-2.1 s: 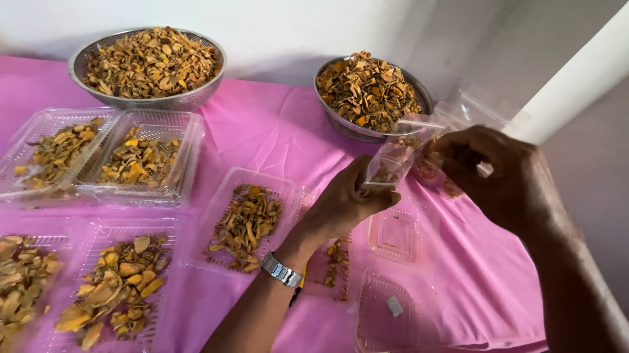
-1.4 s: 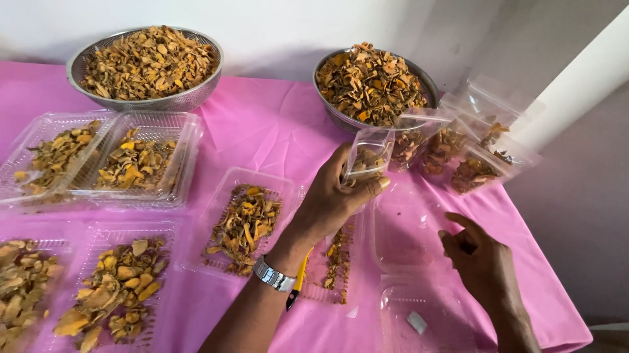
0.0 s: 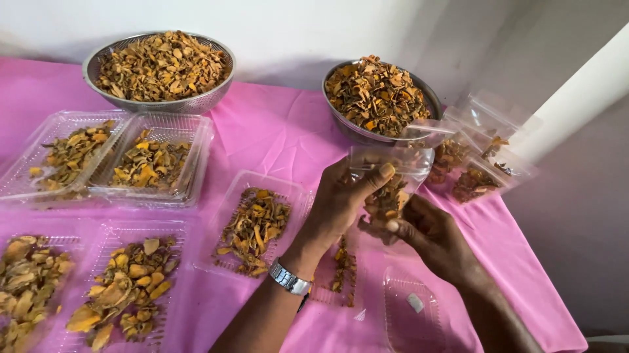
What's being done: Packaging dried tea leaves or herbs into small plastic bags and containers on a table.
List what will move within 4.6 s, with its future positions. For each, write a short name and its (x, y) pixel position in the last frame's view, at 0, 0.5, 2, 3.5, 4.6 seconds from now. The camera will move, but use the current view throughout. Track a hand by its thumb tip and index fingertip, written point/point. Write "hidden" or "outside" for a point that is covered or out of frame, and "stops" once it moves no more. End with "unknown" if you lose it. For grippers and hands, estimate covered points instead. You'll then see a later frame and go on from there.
small clear zip bag of dried herbs: (387, 194) (390, 199) (454, 214) (392, 217) (432, 174)
left hand: (400, 170)/(399, 158) (398, 179)/(397, 167) (352, 151)/(361, 151) (401, 185)/(389, 194) (355, 154)/(379, 164)
right hand: (375, 229)/(391, 224) (392, 208)/(390, 199) (513, 192)/(513, 196) (423, 195)/(425, 195) (496, 153)/(486, 158)

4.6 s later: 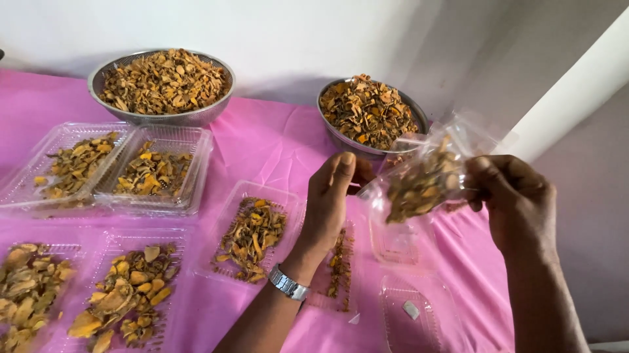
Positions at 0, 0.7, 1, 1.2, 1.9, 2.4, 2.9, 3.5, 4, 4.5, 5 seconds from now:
small clear zip bag of dried herbs: (421, 183) (439, 173) (437, 178) (436, 176) (426, 177) (424, 182) (421, 191) (426, 182) (423, 176) (421, 178) (415, 176)
left hand: (351, 164)/(373, 173) (397, 197)/(400, 195) (397, 194)/(404, 192) (397, 192)/(400, 192) (376, 180)/(378, 173) (382, 184)/(368, 193) (388, 185)/(382, 191) (380, 179)/(379, 175) (378, 180)/(375, 172) (371, 177)/(373, 179) (366, 181)/(363, 188)
right hand: (476, 164)/(468, 168) (474, 170)/(469, 184) (468, 175)/(465, 186) (470, 174)/(466, 188) (474, 185)/(469, 194) (465, 195)/(461, 204) (454, 194)/(452, 210) (477, 192)/(468, 191) (475, 190)/(468, 191) (468, 192)/(463, 192) (462, 190)/(458, 188)

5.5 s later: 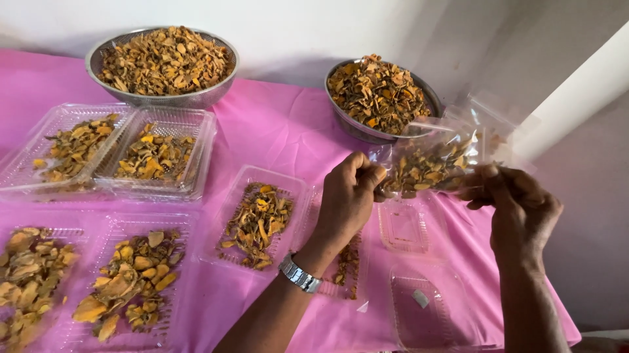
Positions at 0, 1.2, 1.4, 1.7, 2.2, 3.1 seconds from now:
small clear zip bag of dried herbs: (429, 165) (446, 161) (461, 161) (462, 175) (461, 173) (476, 181)
left hand: (382, 167)/(381, 176) (392, 179)/(391, 164) (389, 177)/(399, 171) (399, 183)/(409, 173) (400, 181)/(403, 178) (387, 175)/(395, 177)
right hand: (489, 168)/(479, 171) (510, 180)/(507, 172) (534, 180)/(527, 175) (535, 183)/(529, 181) (537, 182)/(528, 179) (519, 171)/(510, 174)

